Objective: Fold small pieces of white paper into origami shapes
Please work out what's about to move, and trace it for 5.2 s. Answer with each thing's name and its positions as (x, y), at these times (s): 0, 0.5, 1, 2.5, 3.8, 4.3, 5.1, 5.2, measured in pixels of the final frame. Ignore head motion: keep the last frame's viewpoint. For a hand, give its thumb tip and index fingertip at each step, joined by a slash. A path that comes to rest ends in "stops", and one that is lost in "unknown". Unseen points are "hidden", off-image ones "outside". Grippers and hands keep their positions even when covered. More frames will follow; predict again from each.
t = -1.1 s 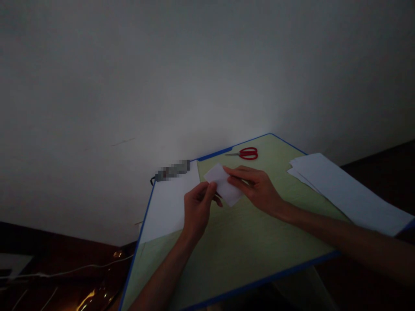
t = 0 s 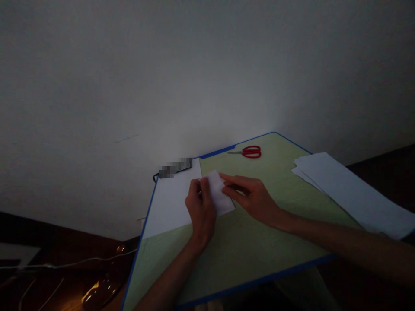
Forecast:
small folded white paper: (219, 194) (215, 182) (215, 181) (216, 185) (217, 189) (218, 187) (216, 189) (215, 190)
left hand: (206, 178)/(210, 189) (204, 165)/(206, 175) (208, 170)/(211, 177) (207, 171)/(209, 179) (218, 182)/(219, 184) (215, 182)/(215, 185) (214, 178)/(216, 181) (213, 179)/(215, 181)
right hand: (223, 191)/(217, 176) (210, 161)/(211, 168) (216, 166)/(217, 176) (216, 166)/(220, 175) (220, 181)/(219, 182) (228, 175)/(227, 177) (215, 175)/(216, 177) (213, 176)/(214, 178)

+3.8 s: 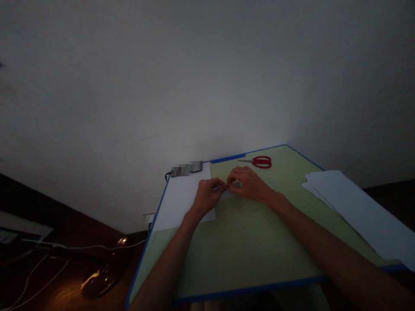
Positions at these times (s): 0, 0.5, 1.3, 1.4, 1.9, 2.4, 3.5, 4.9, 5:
small folded white paper: (226, 193) (227, 191) (225, 193) (224, 193) (229, 184) (236, 170) (235, 190) (224, 179) (224, 179)
left hand: (227, 187)/(228, 188) (225, 186)/(225, 189) (224, 182)/(225, 185) (224, 183)/(225, 185) (219, 182)/(221, 185) (217, 175)/(218, 178) (226, 179)/(223, 181) (216, 174)/(215, 179) (215, 174)/(213, 178)
right hand: (229, 185)/(229, 186) (238, 181)/(236, 183) (225, 179)/(226, 181) (224, 180)/(224, 182) (231, 170)/(232, 172) (243, 158)/(244, 160) (226, 179)/(226, 181) (231, 168)/(227, 177) (230, 170)/(226, 173)

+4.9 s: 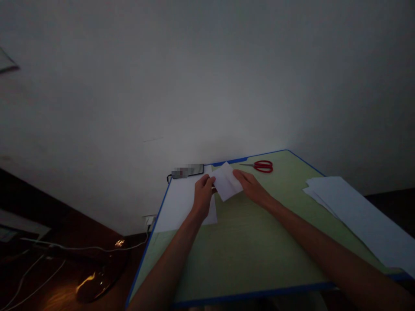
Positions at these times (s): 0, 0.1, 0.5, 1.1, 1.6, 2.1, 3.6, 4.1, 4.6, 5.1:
small folded white paper: (226, 181) (226, 182) (227, 183) (228, 175) (227, 177) (228, 173) (226, 166) (221, 170) (230, 181) (226, 179)
left hand: (218, 176)/(217, 181) (217, 176)/(215, 180) (222, 175)/(218, 173) (218, 179)/(212, 170) (221, 178)/(205, 167) (213, 180)/(205, 168) (210, 178)/(204, 167) (204, 170)/(201, 170) (226, 180)/(212, 163) (224, 176)/(223, 172)
right hand: (233, 170)/(229, 180) (232, 173)/(228, 176) (227, 184)/(227, 169) (238, 174)/(240, 163) (235, 175)/(237, 164) (240, 169)/(245, 159) (247, 167)/(245, 165) (240, 169)/(238, 175) (233, 171)/(234, 169) (232, 173)/(231, 163)

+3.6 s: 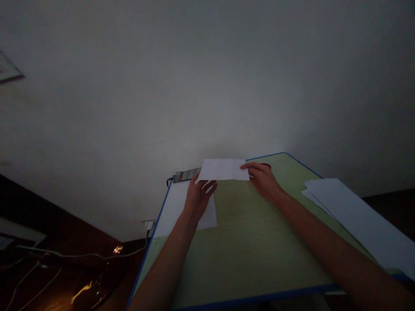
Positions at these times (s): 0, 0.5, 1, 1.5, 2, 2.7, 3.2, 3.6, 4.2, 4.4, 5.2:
small folded white paper: (224, 169) (219, 173) (229, 184) (224, 183) (220, 186) (222, 187) (226, 188) (229, 191) (224, 183) (223, 188) (222, 179)
left hand: (209, 181)/(202, 170) (202, 174)/(199, 173) (224, 183)/(210, 167) (222, 179)/(221, 176) (216, 177)/(215, 176) (220, 179)/(220, 179) (225, 183)/(225, 186) (229, 187)/(229, 189) (225, 180)/(223, 181) (219, 178)/(218, 178) (230, 184)/(217, 171)
right hand: (244, 170)/(243, 168) (238, 172)/(237, 178) (231, 174)/(232, 172) (229, 176)/(229, 166) (227, 182)/(225, 169) (224, 181)/(224, 180) (229, 181)/(229, 182) (234, 184)/(234, 188) (230, 183)/(228, 182) (227, 185)/(228, 186) (228, 177)/(227, 167)

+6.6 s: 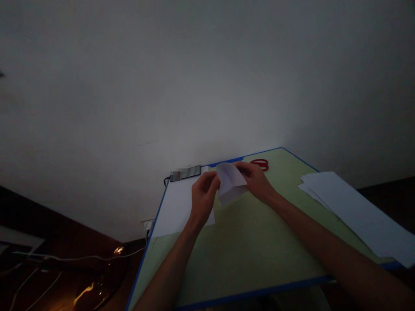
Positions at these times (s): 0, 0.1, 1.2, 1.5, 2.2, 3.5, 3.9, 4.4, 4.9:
small folded white paper: (230, 182) (231, 185) (235, 200) (234, 200) (229, 188) (227, 187) (226, 186) (226, 184) (229, 186)
left hand: (219, 178)/(222, 177) (224, 179)/(222, 176) (230, 193)/(231, 193) (230, 192)/(231, 193) (223, 179)/(220, 176) (223, 176)/(221, 177) (223, 180)/(220, 175) (223, 181)/(218, 170) (222, 182)/(220, 171)
right hand: (231, 175)/(226, 173) (229, 176)/(226, 175) (235, 191)/(234, 194) (233, 191)/(234, 193) (229, 178)/(225, 172) (229, 182)/(226, 177) (228, 179)/(226, 170) (229, 178)/(225, 167) (234, 181)/(223, 169)

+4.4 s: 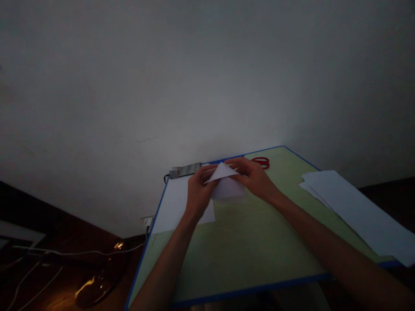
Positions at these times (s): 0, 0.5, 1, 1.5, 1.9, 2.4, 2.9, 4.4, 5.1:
left hand: (223, 178)/(218, 167) (222, 178)/(220, 167) (220, 173)/(216, 165) (220, 173)/(218, 167) (222, 174)/(221, 169) (218, 173)/(217, 169) (220, 176)/(218, 176) (220, 175)/(218, 175) (224, 176)/(222, 179)
right hand: (228, 175)/(225, 164) (234, 178)/(222, 165) (231, 172)/(226, 163) (233, 169)/(229, 158) (233, 168)/(232, 160) (227, 172)/(225, 168) (224, 176)/(224, 177) (226, 174)/(224, 168) (226, 172)/(224, 171)

